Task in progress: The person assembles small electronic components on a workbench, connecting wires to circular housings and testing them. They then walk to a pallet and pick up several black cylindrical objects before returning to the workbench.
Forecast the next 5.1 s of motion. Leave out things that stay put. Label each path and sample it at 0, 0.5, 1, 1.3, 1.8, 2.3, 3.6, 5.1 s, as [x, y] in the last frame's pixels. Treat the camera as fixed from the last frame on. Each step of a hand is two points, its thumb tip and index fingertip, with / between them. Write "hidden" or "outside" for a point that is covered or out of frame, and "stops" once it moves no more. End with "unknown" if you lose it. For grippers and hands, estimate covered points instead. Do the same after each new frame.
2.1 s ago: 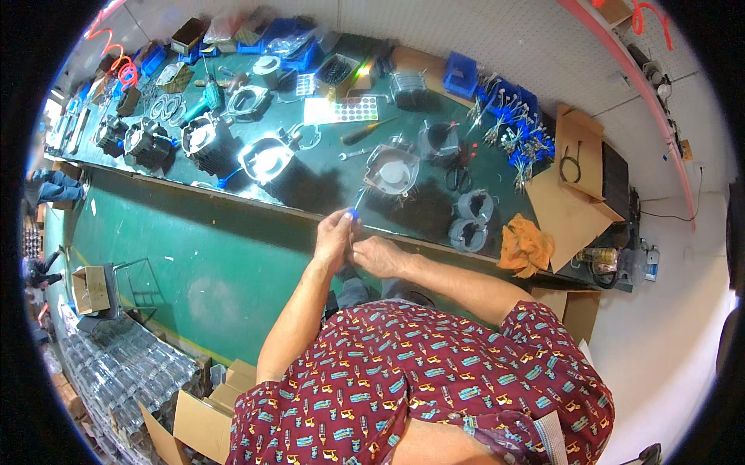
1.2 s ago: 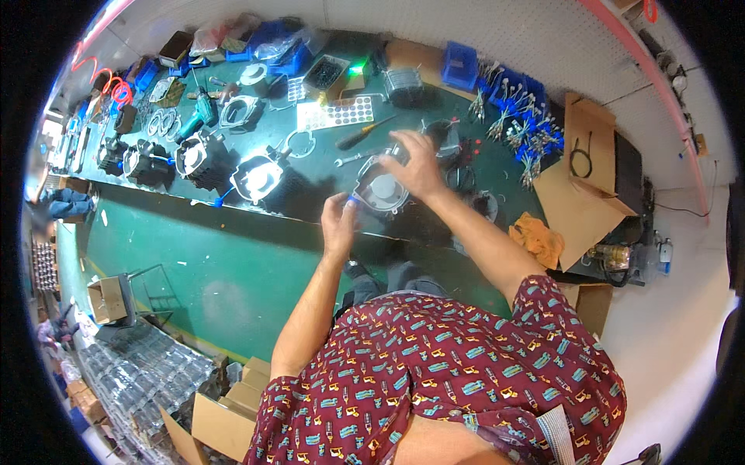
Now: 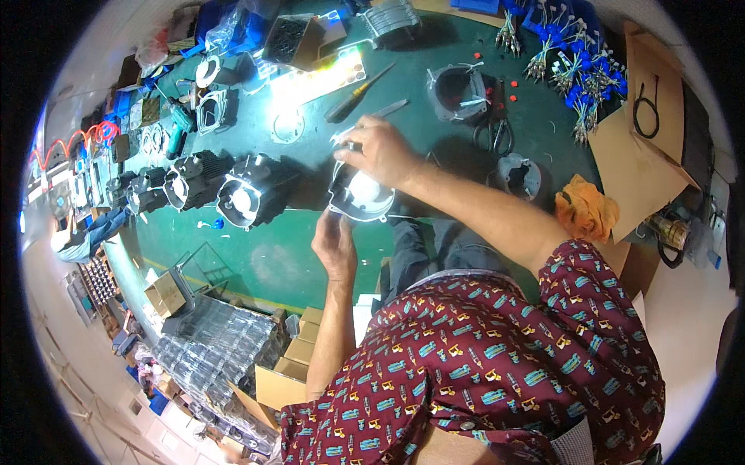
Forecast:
finned metal housing with wires and blue gland: [363, 189] [362, 191] [362, 195] [363, 196] [369, 196] [377, 198] [375, 185] [525, 129]
left hand: [345, 217]/[337, 205] [341, 215]/[341, 214] [341, 214]/[342, 217] [339, 218]/[345, 217] [348, 221]/[346, 224] [358, 226]/[356, 228] [358, 211]/[358, 213] [349, 155]/[360, 153]
right hand: [339, 159]/[346, 147] [340, 158]/[342, 143] [340, 163]/[343, 150] [339, 163]/[343, 150] [343, 165]/[347, 152] [352, 169]/[354, 154] [346, 158]/[347, 143] [356, 182]/[357, 187]

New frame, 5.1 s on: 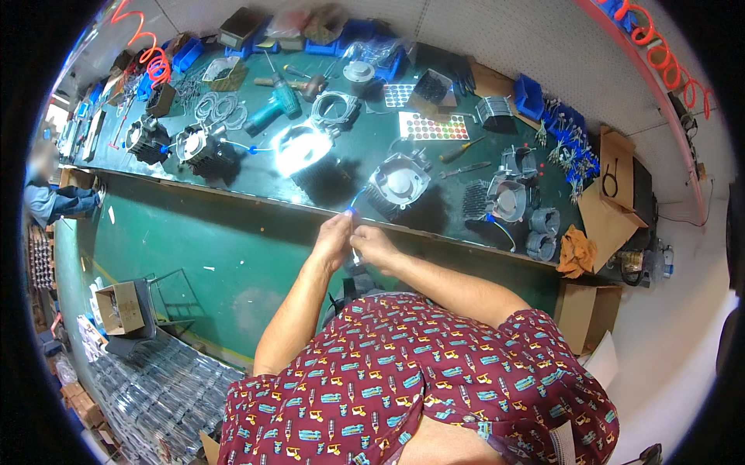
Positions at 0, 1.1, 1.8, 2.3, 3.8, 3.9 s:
finned metal housing with wires and blue gland: [399, 184] [392, 187] [366, 207] [363, 210] [357, 216] [355, 216]
left hand: [350, 210]/[359, 211] [357, 189]/[358, 186] [333, 209]/[336, 208] [331, 228]/[329, 209] [332, 221]/[328, 222] [332, 221]/[329, 222]
right hand: [350, 237]/[350, 242] [399, 170]/[411, 155] [375, 173]/[380, 159] [374, 174]/[380, 160] [354, 179]/[360, 168] [353, 179]/[360, 169]

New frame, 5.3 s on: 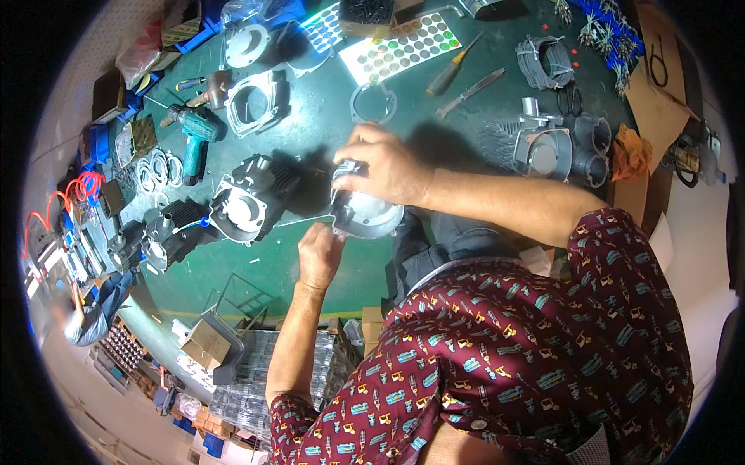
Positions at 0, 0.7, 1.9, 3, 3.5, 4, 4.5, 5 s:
left hand: [340, 236]/[331, 240] [344, 231]/[348, 224] [335, 231]/[340, 234] [343, 232]/[349, 246] [354, 241]/[355, 247] [349, 228]/[353, 229] [346, 229]/[354, 237] [346, 233]/[360, 238]

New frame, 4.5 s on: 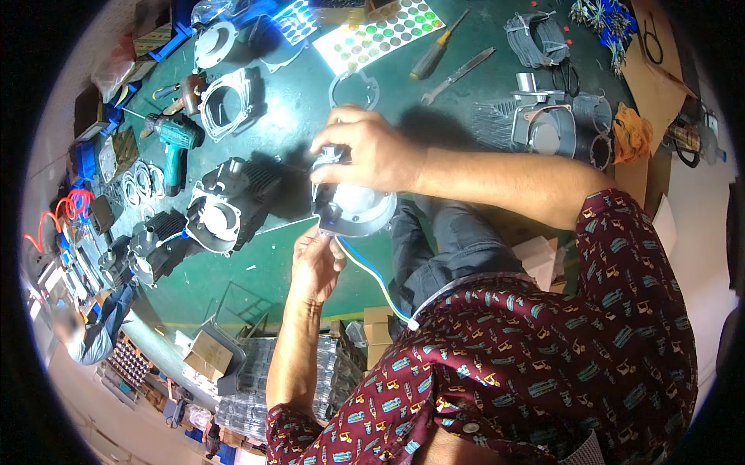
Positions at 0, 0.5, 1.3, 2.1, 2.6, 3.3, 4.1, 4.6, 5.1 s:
finned metal housing with wires and blue gland: [354, 201] [352, 198] [348, 192] [393, 161] [440, 147] stops
finned metal housing with wires and blue gland: [222, 213] [222, 213] [222, 213] [222, 213] [222, 213] [222, 213] [222, 213] [228, 203] [205, 216]
left hand: [325, 227]/[335, 235] [326, 231]/[342, 235] [323, 222]/[338, 227] [211, 219]/[199, 196] [259, 199]/[244, 196] [252, 176]/[264, 175] [254, 170]/[258, 172] [259, 160]/[266, 158] [245, 185]/[246, 182]
right hand: [321, 179]/[319, 151] [319, 176]/[317, 148] [314, 182]/[315, 154] [358, 133]/[352, 94] [241, 236]/[248, 240] [255, 239]/[267, 245] [257, 245]/[272, 242] [250, 254]/[270, 232] [253, 147]/[259, 126]

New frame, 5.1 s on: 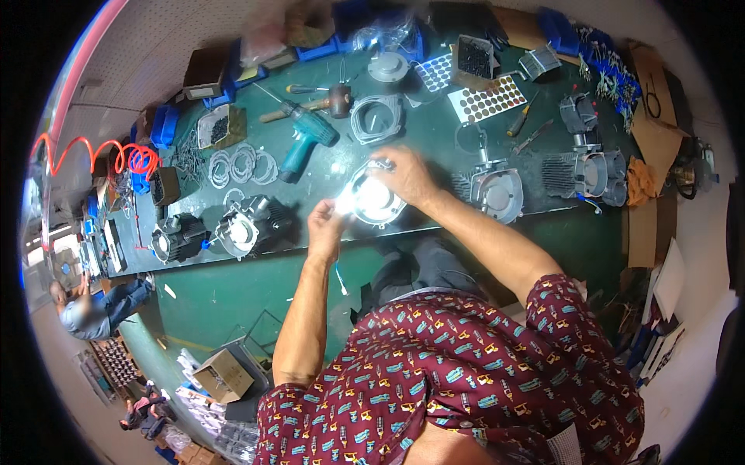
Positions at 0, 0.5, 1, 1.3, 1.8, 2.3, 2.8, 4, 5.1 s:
finned metal housing with wires and blue gland: [376, 195] [378, 187] [378, 189] [381, 188] [370, 194] [367, 199] [369, 204] [363, 204] [358, 201]
left hand: [344, 204]/[344, 202] [342, 219]/[332, 205] [337, 221]/[337, 216] [340, 215]/[339, 215] [337, 216]/[337, 216] [336, 220]/[340, 219] [344, 225]/[346, 230] [211, 261]/[201, 247] [226, 265]/[221, 257]
right hand: [372, 173]/[376, 160] [363, 172]/[368, 160] [364, 175]/[367, 163] [366, 176]/[368, 165] [357, 179]/[358, 167] [356, 180]/[357, 168] [359, 183]/[360, 170] [360, 172]/[358, 147] [213, 288]/[217, 298]

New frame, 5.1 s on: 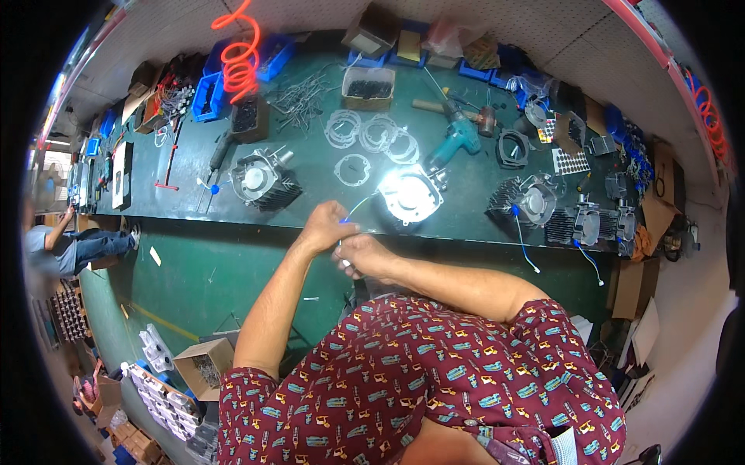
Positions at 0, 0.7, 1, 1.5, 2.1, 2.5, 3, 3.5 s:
finned metal housing with wires and blue gland: [410, 195] [402, 198] [390, 205] [384, 211] [383, 213] [385, 210] [388, 209] [393, 207]
left hand: [356, 227]/[344, 217] [365, 205]/[368, 201] [353, 210]/[355, 210] [353, 210]/[355, 211] [352, 223]/[351, 214] [357, 218]/[357, 213] [357, 217]/[358, 214] [362, 213]/[362, 213]
right hand: [337, 249]/[337, 261] [419, 172]/[425, 155] [393, 178]/[397, 167] [384, 182]/[389, 170] stops

